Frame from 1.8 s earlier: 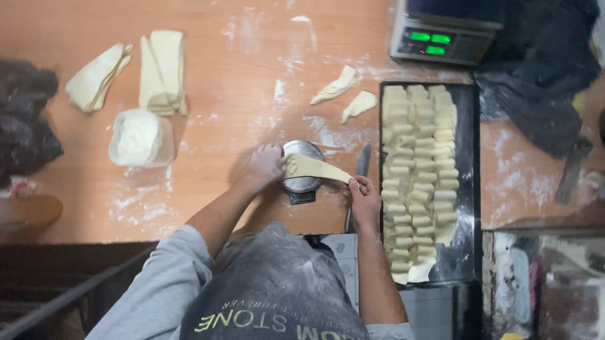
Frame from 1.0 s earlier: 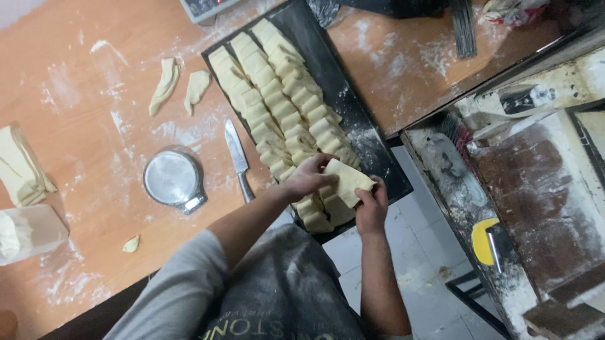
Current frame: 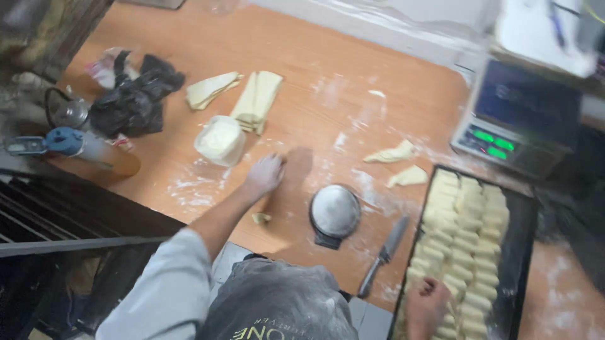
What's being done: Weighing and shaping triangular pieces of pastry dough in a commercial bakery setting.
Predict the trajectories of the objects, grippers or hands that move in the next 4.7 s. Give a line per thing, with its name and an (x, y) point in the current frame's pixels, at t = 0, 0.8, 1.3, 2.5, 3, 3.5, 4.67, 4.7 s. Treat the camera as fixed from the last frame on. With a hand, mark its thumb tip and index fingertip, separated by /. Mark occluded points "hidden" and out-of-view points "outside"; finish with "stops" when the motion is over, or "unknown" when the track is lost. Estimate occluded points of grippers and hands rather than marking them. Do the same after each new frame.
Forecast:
stack of dough triangles: (256, 100) (275, 107) (272, 144) (257, 143) stops
triangular dough piece: hidden hidden hidden (253, 127) (275, 172) (319, 193) (309, 183) (309, 183)
small dough scrap: (261, 218) (261, 218) (261, 218) (261, 218) (261, 218) (261, 218) (293, 249) (292, 248)
left hand: (284, 167)/(282, 163) (275, 111)/(274, 110) (259, 149)/(259, 149) (252, 157)/(258, 160) (289, 167)/(287, 170) (305, 173)/(294, 176) (285, 239)/(287, 240) (285, 239)/(286, 241)
right hand: (420, 281)/(428, 280) (278, 114)/(285, 115) (271, 159)/(279, 158) (257, 151)/(262, 149) (280, 199)/(280, 197) (359, 222)/(363, 227) (286, 247)/(292, 238) (286, 247)/(292, 238)

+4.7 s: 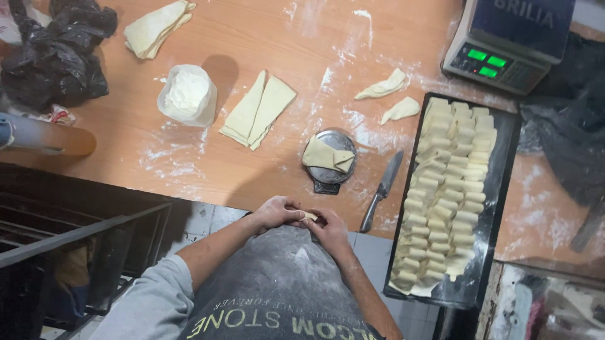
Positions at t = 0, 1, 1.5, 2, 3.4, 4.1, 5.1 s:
triangular dough piece: (327, 156) (327, 156) (327, 156) (327, 156) (357, 173) (477, 293) hidden
small dough scrap: (308, 215) (295, 227) (277, 213) hidden (248, 175) stops
left hand: (303, 213)/(303, 213) (299, 233)/(300, 230) (284, 218)/(280, 212) (256, 166)/(254, 160) (335, 168)/(329, 159) (460, 274)/(471, 263) (237, 144)/(232, 131)
right hand: (306, 221)/(310, 210) (328, 188)/(328, 183) (341, 183)/(339, 173) (361, 193)/(359, 187) (364, 194)/(372, 191) (456, 291)/(464, 290) (367, 217)/(373, 207)

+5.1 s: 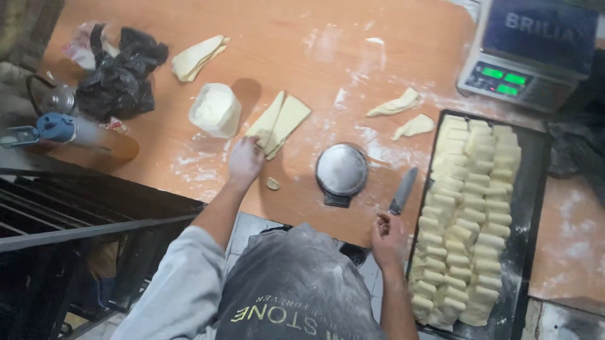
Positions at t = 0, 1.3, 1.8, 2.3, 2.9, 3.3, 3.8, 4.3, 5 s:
triangular dough piece: hidden (317, 165) (331, 158) (321, 158) stops
small dough scrap: (272, 183) (272, 183) (272, 183) (304, 182) (344, 180) hidden hidden hidden hidden
wedge-shaped dough offcut: (414, 127) (414, 127) (414, 127) (414, 127) (414, 127) (414, 127) (414, 127) (392, 124) (301, 213)
left hand: (260, 152)/(257, 141) (322, 146)/(317, 152) (322, 154)/(314, 145) (271, 187)/(270, 177) (283, 198)/(283, 189) (259, 217)/(260, 213) (258, 211)/(257, 208) (269, 222)/(267, 217) (294, 211)/(300, 214)
right hand: (375, 225)/(381, 216) (333, 183)/(334, 188) (357, 179)/(360, 182) (355, 189)/(357, 187) (330, 177)/(337, 167) (330, 210)/(334, 202) (388, 144)/(393, 132) (389, 127)/(394, 121) (323, 178)/(326, 169)

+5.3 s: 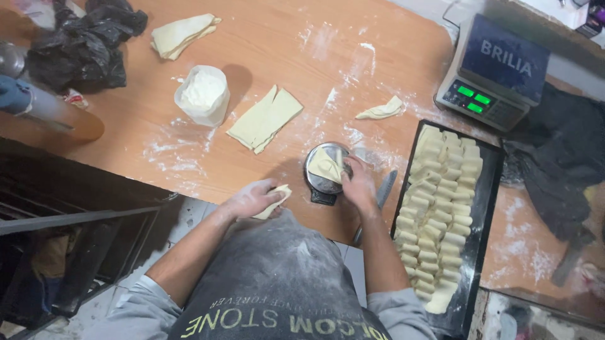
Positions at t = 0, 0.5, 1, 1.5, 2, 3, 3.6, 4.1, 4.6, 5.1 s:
triangular dough piece: (325, 165) (325, 165) (325, 165) (325, 165) (325, 165) (325, 165) (325, 165) (325, 165) (325, 165) (338, 165)
wedge-shaped dough offcut: (273, 201) (299, 212) (301, 219) (319, 230) (315, 239) (289, 202) (313, 218) (319, 229) (261, 181) (261, 181)
left hand: (285, 195)/(285, 198) (298, 212)/(291, 210) (305, 222)/(297, 219) (317, 233)/(311, 231) (318, 233)/(315, 233) (293, 212)/(294, 200) (313, 220)/(311, 215) (318, 236)/(316, 228) (290, 196)/(291, 186) (321, 172)/(323, 168)
right hand: (343, 171)/(347, 158) (300, 219)/(305, 209) (305, 228)/(310, 223) (316, 239)/(320, 221) (323, 235)/(323, 226) (353, 190)/(354, 180) (320, 222)/(322, 217) (325, 231)/(325, 224) (335, 188)/(338, 185) (361, 188)/(366, 189)

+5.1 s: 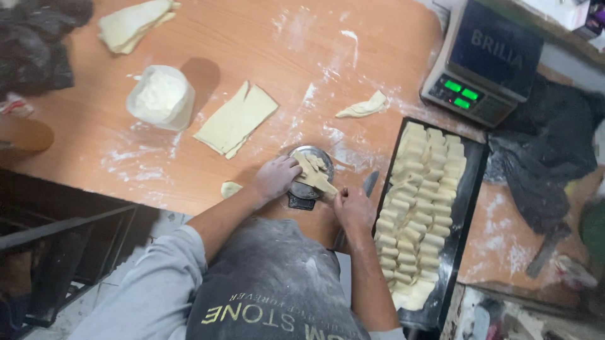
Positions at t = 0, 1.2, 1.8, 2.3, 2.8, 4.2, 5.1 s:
triangular dough piece: (313, 173) (309, 160) (317, 181) (317, 189) (355, 199) hidden hidden
left hand: (296, 178)/(298, 173) (298, 186)/(308, 172) (302, 187)/(306, 174) (293, 181)/(301, 162) (341, 198)/(342, 186) (314, 213)/(313, 206) (274, 90)/(285, 75)
right hand: (339, 194)/(344, 195) (311, 188)/(315, 172) (333, 196)/(338, 179) (348, 204)/(350, 202) (354, 208)/(353, 201) (438, 274)/(451, 273) (293, 201)/(300, 183)

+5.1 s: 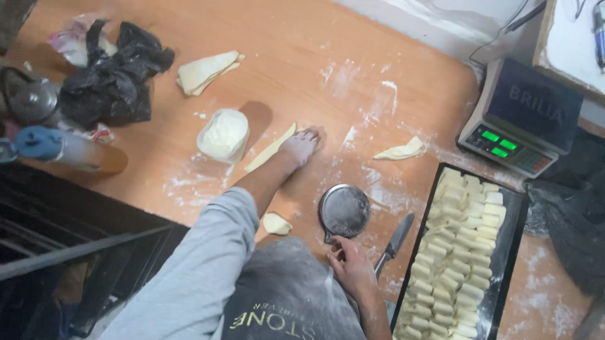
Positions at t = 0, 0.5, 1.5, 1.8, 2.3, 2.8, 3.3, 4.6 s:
triangular dough piece: hidden hidden (298, 159) (320, 194) (336, 232) (350, 213) (343, 210) (344, 211)
metal kitchen knife: (392, 246) (392, 246) (392, 246) (392, 246) (392, 246) (392, 246) (392, 246) (365, 229)
left hand: (311, 148)/(321, 134) (312, 145)/(313, 143) (299, 160)/(296, 158) (333, 189)/(331, 182) (334, 190)/(316, 195) (337, 203)/(330, 192) (280, 235)/(281, 221) (323, 213)/(330, 199)
right hand: (329, 254)/(334, 238) (336, 239)/(340, 223) (327, 200)/(332, 182) (321, 210)/(322, 188) (357, 257)/(356, 257) (376, 238)/(373, 236) (364, 255)/(368, 254) (360, 245)/(363, 245)

